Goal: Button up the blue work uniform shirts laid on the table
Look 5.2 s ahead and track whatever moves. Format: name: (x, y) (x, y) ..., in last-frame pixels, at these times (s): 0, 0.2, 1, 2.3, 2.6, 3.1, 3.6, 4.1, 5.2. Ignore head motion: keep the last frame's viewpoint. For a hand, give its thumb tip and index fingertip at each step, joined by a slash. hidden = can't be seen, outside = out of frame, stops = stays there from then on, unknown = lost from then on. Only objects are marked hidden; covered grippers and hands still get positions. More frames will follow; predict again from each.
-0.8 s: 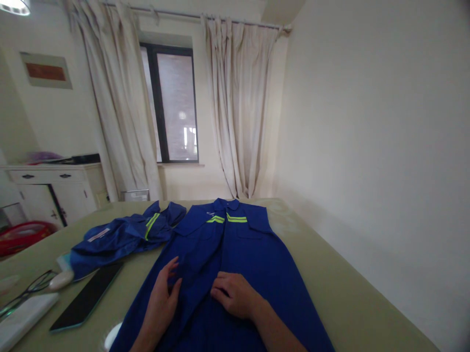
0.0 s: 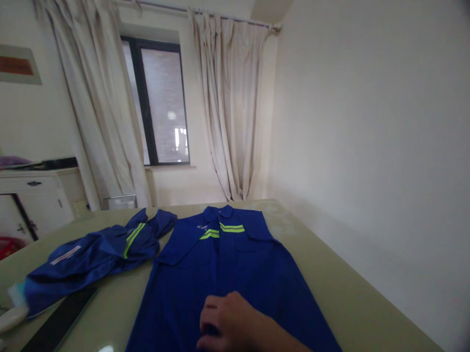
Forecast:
blue work shirt with neon chest stripes: (219, 276) (220, 270) (221, 256) (219, 256) (222, 258) (220, 266) (218, 269) (214, 267) (153, 229)
right hand: (200, 341)/(207, 328) (223, 282)/(221, 271) (262, 233)/(259, 233) (267, 225)/(260, 227) (299, 218)/(300, 216) (241, 244)/(237, 240) (249, 265)/(240, 254) (250, 257)/(244, 251) (257, 247)/(256, 253)

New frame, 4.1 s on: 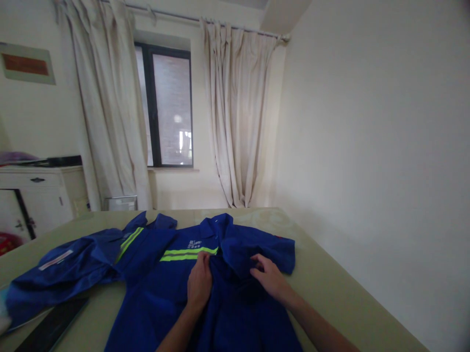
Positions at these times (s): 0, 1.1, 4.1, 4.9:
blue work shirt with neon chest stripes: (214, 281) (152, 237) (230, 308) (234, 328)
left hand: (208, 258)/(212, 263) (151, 209)/(150, 198) (196, 286)/(193, 268) (179, 281)/(182, 276)
right hand: (254, 272)/(248, 264) (262, 261)/(260, 267) (269, 244)/(256, 243) (294, 292)/(289, 280)

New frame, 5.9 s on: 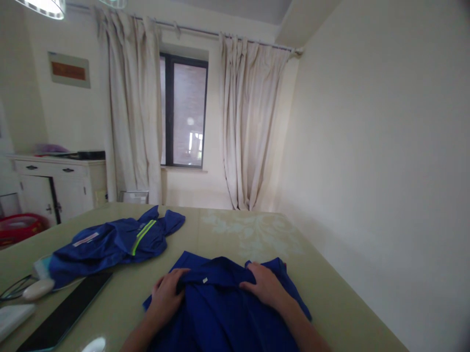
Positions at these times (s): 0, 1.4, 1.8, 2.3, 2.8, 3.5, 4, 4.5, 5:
blue work shirt with neon chest stripes: (224, 308) (249, 247) (240, 261) (240, 255) (248, 277) (227, 273) (227, 267) (229, 264) (229, 270)
left hand: (179, 287)/(188, 271) (218, 196)/(212, 183) (194, 269)/(192, 257) (219, 274)/(222, 269) (211, 227)/(219, 227) (205, 253)/(203, 243) (206, 247)/(205, 239) (213, 270)/(217, 255) (191, 240)/(189, 239)
right hand: (241, 284)/(244, 272) (277, 205)/(278, 191) (271, 274)/(268, 269) (253, 317)/(247, 305) (301, 235)/(283, 244) (277, 262)/(272, 250) (272, 246)/(270, 242) (216, 269)/(222, 253) (220, 287)/(223, 264)

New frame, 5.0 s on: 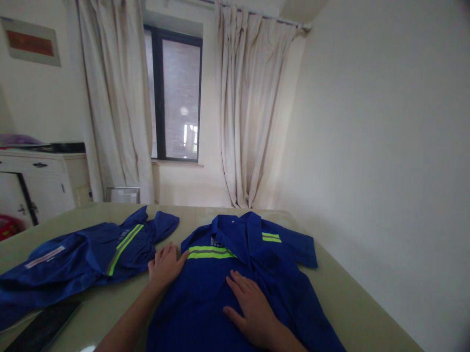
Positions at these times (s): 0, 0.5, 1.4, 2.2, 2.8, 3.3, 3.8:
blue work shirt with neon chest stripes: (234, 286) (236, 278) (247, 301) (236, 314) (237, 316) (241, 309) (235, 296)
left hand: (186, 248)/(184, 247) (178, 216)/(177, 216) (236, 343)/(241, 301) outside unknown
right hand: (223, 311)/(226, 279) (225, 310)/(225, 279) (289, 260)/(285, 254) (313, 339)/(306, 333) (338, 331)/(328, 327) (311, 344)/(309, 318) (319, 326)/(307, 324)

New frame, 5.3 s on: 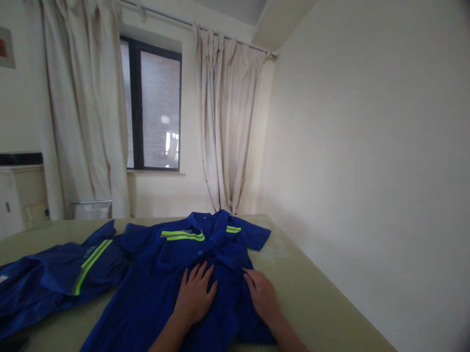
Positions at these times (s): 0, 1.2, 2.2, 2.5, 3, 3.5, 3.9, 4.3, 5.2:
blue work shirt with neon chest stripes: (202, 280) (198, 310) (199, 291) (196, 288) (197, 289) (194, 291) (196, 290) (196, 291) (197, 296)
left hand: (215, 283)/(213, 266) outside (211, 336)/(216, 346) (198, 305)/(198, 320) (202, 317)/(198, 322) (196, 319)/(199, 320) (200, 323)/(201, 322) (201, 328)/(196, 328) (197, 342)/(196, 331)
right hand: (247, 271)/(242, 269) outside (218, 306)/(212, 296) (211, 313)/(208, 314) (209, 314)/(203, 314) (207, 316)/(197, 321) (208, 316)/(199, 321) (208, 319)/(195, 327) (198, 335)/(191, 336)

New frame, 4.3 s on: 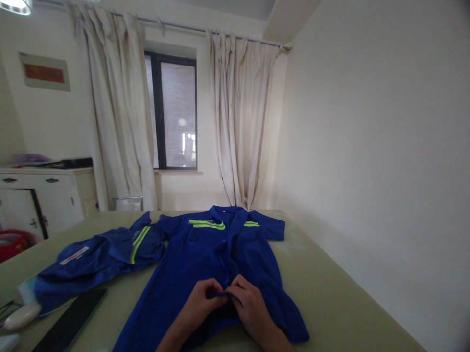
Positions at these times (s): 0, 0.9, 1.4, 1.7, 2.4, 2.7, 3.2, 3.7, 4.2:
left hand: (226, 297)/(222, 297) (223, 306)/(223, 299) (225, 305)/(220, 301) (224, 309)/(217, 301) (224, 310)/(222, 299) (222, 312)/(216, 301) (217, 284)/(219, 292) (222, 316)/(234, 309) (223, 293)/(228, 290)
right hand: (232, 291)/(221, 295) (224, 301)/(219, 301) (228, 306)/(219, 302) (218, 314)/(221, 305) (223, 304)/(226, 305) (221, 308)/(226, 306) (222, 319)/(228, 311) (226, 284)/(232, 298) (236, 280)/(241, 285)

